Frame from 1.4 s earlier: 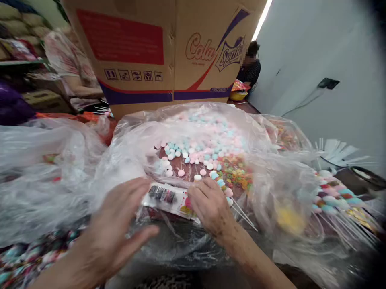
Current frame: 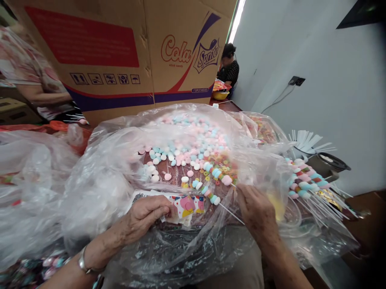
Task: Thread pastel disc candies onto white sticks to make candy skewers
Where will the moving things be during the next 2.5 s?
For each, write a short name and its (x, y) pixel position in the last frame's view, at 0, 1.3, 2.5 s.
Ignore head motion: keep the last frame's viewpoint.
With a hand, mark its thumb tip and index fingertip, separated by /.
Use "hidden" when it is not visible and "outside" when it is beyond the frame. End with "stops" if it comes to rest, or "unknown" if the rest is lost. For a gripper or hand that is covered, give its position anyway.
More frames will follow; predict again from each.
pastel candy skewer: (217, 173) (194, 217) (189, 209)
right hand: (238, 190)/(233, 193) (225, 212)/(217, 215) (190, 209)/(191, 208)

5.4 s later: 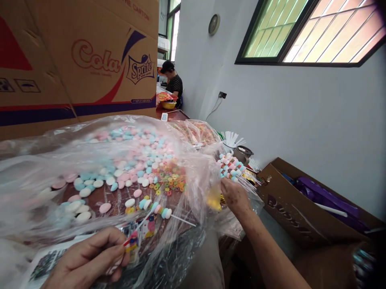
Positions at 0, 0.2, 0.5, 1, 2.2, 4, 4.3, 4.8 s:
printed clear candy wrapper: hidden (118, 256) (140, 260) (129, 246) hidden hidden hidden hidden
pastel candy skewer: hidden (115, 260) (138, 263) (128, 248) hidden hidden hidden hidden
printed clear candy wrapper: hidden hidden hidden hidden (63, 265) (69, 269) (101, 266) (120, 257)
gold twist tie: hidden (232, 174) (153, 232) (139, 231) hidden hidden hidden hidden
right hand: (223, 185)/(220, 187) (230, 178)/(226, 178) (162, 224)/(155, 232) (144, 233)/(140, 249) (141, 234)/(143, 245) (111, 226)/(110, 238) (121, 252)/(115, 264) (145, 233)/(151, 254)

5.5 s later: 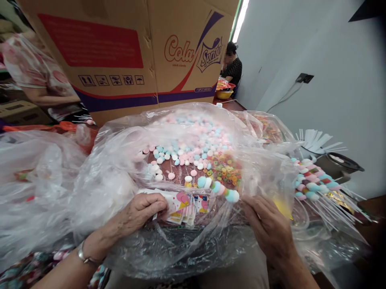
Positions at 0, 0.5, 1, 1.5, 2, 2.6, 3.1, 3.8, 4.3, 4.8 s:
printed clear candy wrapper: (173, 205) (175, 205) (180, 212) (189, 223) (185, 228) (183, 229) (182, 223) (187, 229) (185, 223) (176, 243)
pastel candy skewer: (218, 189) (216, 199) (204, 212) (196, 223) (187, 227) (185, 229) (185, 223) (188, 231) (186, 223) (177, 243)
left hand: (166, 203)/(163, 220) (168, 205)/(165, 220) (173, 211)/(163, 227) (191, 235)/(191, 235) (192, 247)/(194, 241) (190, 249)/(188, 239) (183, 239)/(182, 227) (194, 217)/(185, 235) (191, 205)/(186, 222) (199, 218)/(192, 225)
right hand: (243, 204)/(237, 199) (248, 210)/(240, 205) (237, 213)/(229, 213) (218, 216)/(211, 218) (207, 214)/(206, 221) (194, 223)/(199, 232) (205, 218)/(210, 227) (208, 205)/(208, 212) (197, 211)/(199, 194) (194, 222)/(193, 208)

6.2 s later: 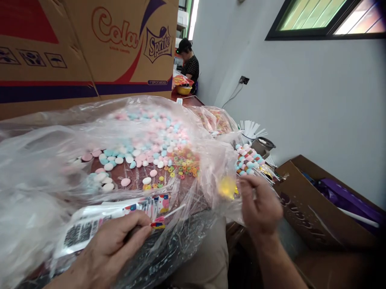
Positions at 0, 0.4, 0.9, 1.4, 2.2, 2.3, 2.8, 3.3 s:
printed clear candy wrapper: (142, 229) (141, 237) (136, 240) (142, 245) (147, 219) (146, 221) (137, 249) (155, 209)
pastel candy skewer: (142, 229) (140, 239) (135, 242) (141, 247) (147, 221) (146, 223) (135, 251) (154, 212)
gold twist tie: hidden hidden hidden hidden (152, 208) (152, 209) (156, 199) (160, 189)
left hand: (151, 227)/(148, 241) (154, 226)/(145, 240) (153, 224)/(143, 235) (159, 229)/(153, 239) (157, 210)/(153, 217) (157, 214)/(154, 219) (149, 243)/(150, 248) (158, 205)/(159, 198)
right hand: (243, 183)/(237, 179) (228, 187)/(222, 185) (239, 179)/(236, 184) unknown

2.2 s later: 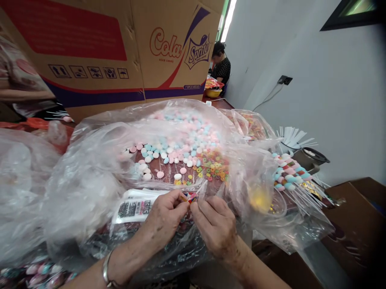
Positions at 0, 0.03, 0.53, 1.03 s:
printed clear candy wrapper: (183, 210) (182, 212) (173, 234) (191, 203)
pastel candy skewer: (183, 212) (182, 213) (172, 235) (190, 205)
gold twist tie: (188, 201) (188, 202) (192, 194) (196, 186)
left hand: (191, 204)/(187, 210) (191, 208)/(188, 212) (183, 232)/(184, 237) (195, 200)/(196, 194)
right hand: (197, 213)/(189, 209) (197, 216)/(188, 211) (193, 235)/(186, 229) (204, 181)/(198, 186)

